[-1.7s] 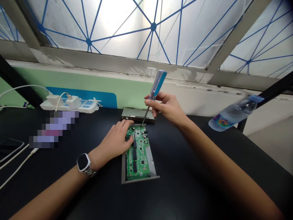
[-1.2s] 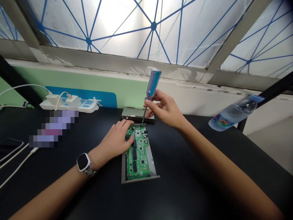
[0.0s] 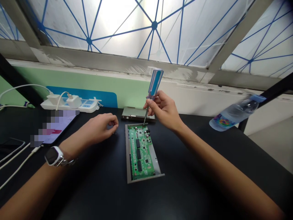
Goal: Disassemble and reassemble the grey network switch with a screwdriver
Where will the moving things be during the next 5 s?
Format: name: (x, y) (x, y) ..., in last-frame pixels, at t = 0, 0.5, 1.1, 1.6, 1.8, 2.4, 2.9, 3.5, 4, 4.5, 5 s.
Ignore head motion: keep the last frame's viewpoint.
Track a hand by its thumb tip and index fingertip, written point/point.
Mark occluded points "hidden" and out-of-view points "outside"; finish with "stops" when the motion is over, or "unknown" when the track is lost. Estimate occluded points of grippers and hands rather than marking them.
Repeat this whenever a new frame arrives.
blue-handled screwdriver: (151, 97) (155, 94) (158, 99) (159, 99) (160, 99) (161, 98) (161, 98) (161, 98) (160, 99) (160, 98) (155, 93)
left hand: (117, 127)/(117, 128) (111, 133)/(112, 134) (131, 126)/(129, 129) (131, 125)/(129, 129) (131, 125)/(130, 128) (131, 129)/(131, 130) (131, 128)/(130, 129) stops
right hand: (147, 100)/(150, 101) (151, 95)/(150, 95) (148, 100)/(155, 94) (150, 100)/(156, 92) (151, 100)/(157, 92) (152, 100)/(159, 93) (153, 99)/(159, 92) (153, 100)/(160, 94) (152, 98)/(160, 94) (150, 98)/(158, 93) (145, 97)/(148, 97)

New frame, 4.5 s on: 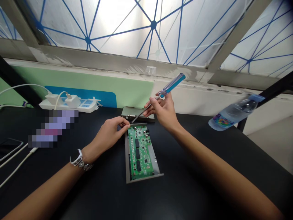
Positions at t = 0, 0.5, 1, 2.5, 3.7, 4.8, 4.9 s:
blue-handled screwdriver: (158, 98) (154, 92) (132, 88) (133, 96) stops
left hand: (129, 126)/(129, 127) (130, 126)/(130, 127) (131, 125)/(130, 126) (135, 120)/(130, 121) stops
right hand: (149, 97)/(157, 92) (143, 97)/(147, 96) (125, 96)/(129, 97) (127, 104)/(130, 100) (126, 109)/(136, 113) stops

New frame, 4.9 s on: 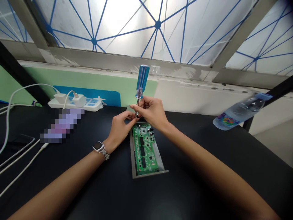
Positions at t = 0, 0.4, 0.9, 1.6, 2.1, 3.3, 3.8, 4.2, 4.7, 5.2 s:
left hand: (138, 119)/(137, 119) (136, 119)/(140, 119) (139, 119)/(136, 118) (137, 117)/(140, 118) (139, 119)/(141, 118) (141, 118)/(141, 115) (139, 118)/(142, 116) (140, 117)/(137, 118) (139, 118)/(142, 115) (139, 118)/(139, 118)
right hand: (131, 106)/(141, 110) (134, 109)/(132, 108) (132, 107)/(140, 112) (135, 110)/(131, 108) (135, 109)/(135, 111) (132, 105)/(141, 111) (135, 107)/(137, 109) (131, 104)/(141, 109) (133, 106)/(138, 110) (134, 99)/(131, 97)

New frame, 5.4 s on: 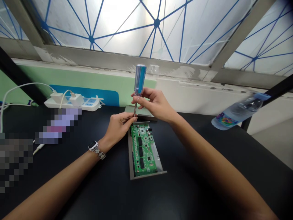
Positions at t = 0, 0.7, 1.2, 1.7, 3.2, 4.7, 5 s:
blue-handled screwdriver: (137, 95) (136, 94) (137, 94) (138, 92) (172, 128) stops
grey switch base with green circuit board: (144, 150) (145, 151) (143, 152) (143, 152) (143, 151) (135, 137) (136, 138)
grey metal switch cover: (141, 114) (141, 114) (141, 114) (141, 114) (138, 113) (152, 134) (152, 134)
left hand: (137, 118)/(139, 117) (136, 125)/(138, 115) (134, 133)/(135, 115) (134, 133)/(137, 120) (133, 135)/(127, 141) (136, 118)/(130, 112) (136, 118)/(131, 112)
right hand: (133, 99)/(133, 98) (131, 99)/(138, 99) (131, 98)/(143, 97) (134, 95)/(142, 96) (148, 117)/(147, 115) (162, 128)/(155, 130) (161, 129)/(155, 131)

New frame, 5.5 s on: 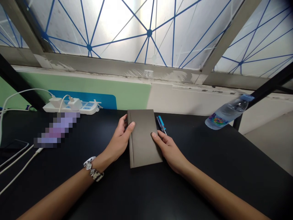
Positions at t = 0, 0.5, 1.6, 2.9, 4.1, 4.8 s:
blue-handled screwdriver: (164, 130) (164, 130) (164, 130) (166, 132) (188, 127) (192, 129)
grey switch base with green circuit board: (132, 140) (128, 139) (138, 131) (133, 128) stops
grey metal switch cover: (145, 138) (143, 139) (138, 139) (137, 138) (145, 138) (145, 138)
left hand: (133, 121)/(131, 113) (126, 115)/(130, 116) (115, 120)/(115, 121) (134, 132)/(134, 135) (141, 127)/(139, 129) (142, 126)/(141, 129)
right hand: (153, 132)/(147, 132) (152, 147)/(149, 128) (156, 141)/(144, 134) (163, 132)/(165, 128) (174, 127)/(174, 128) (173, 127)/(166, 127)

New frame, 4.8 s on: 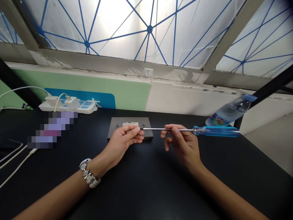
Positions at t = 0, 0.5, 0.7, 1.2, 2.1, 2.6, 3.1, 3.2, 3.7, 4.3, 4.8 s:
blue-handled screwdriver: (193, 130) (185, 105) (162, 97) (157, 101) (149, 100) (154, 102) stops
tiny dark screw: (141, 129) (144, 134) (143, 135) (142, 136) hidden hidden hidden hidden hidden hidden (143, 136)
left hand: (141, 127)/(140, 130) (144, 135)/(144, 137) (142, 134)/(144, 135) (140, 134)/(144, 135) (146, 130)/(148, 133) (147, 131)/(147, 130) (145, 130)/(147, 132) (144, 130)/(148, 133) (147, 130)/(145, 131) (147, 131)/(147, 127) (145, 141)/(141, 119)
right hand: (173, 128)/(166, 127) (163, 114)/(160, 123) (148, 112)/(151, 122) (145, 117)/(149, 126) (145, 119)/(142, 118) (143, 120)/(150, 123) (146, 122)/(141, 116) (148, 122)/(142, 118) (142, 120)/(151, 119) (144, 122)/(146, 123) (142, 123)/(150, 123)

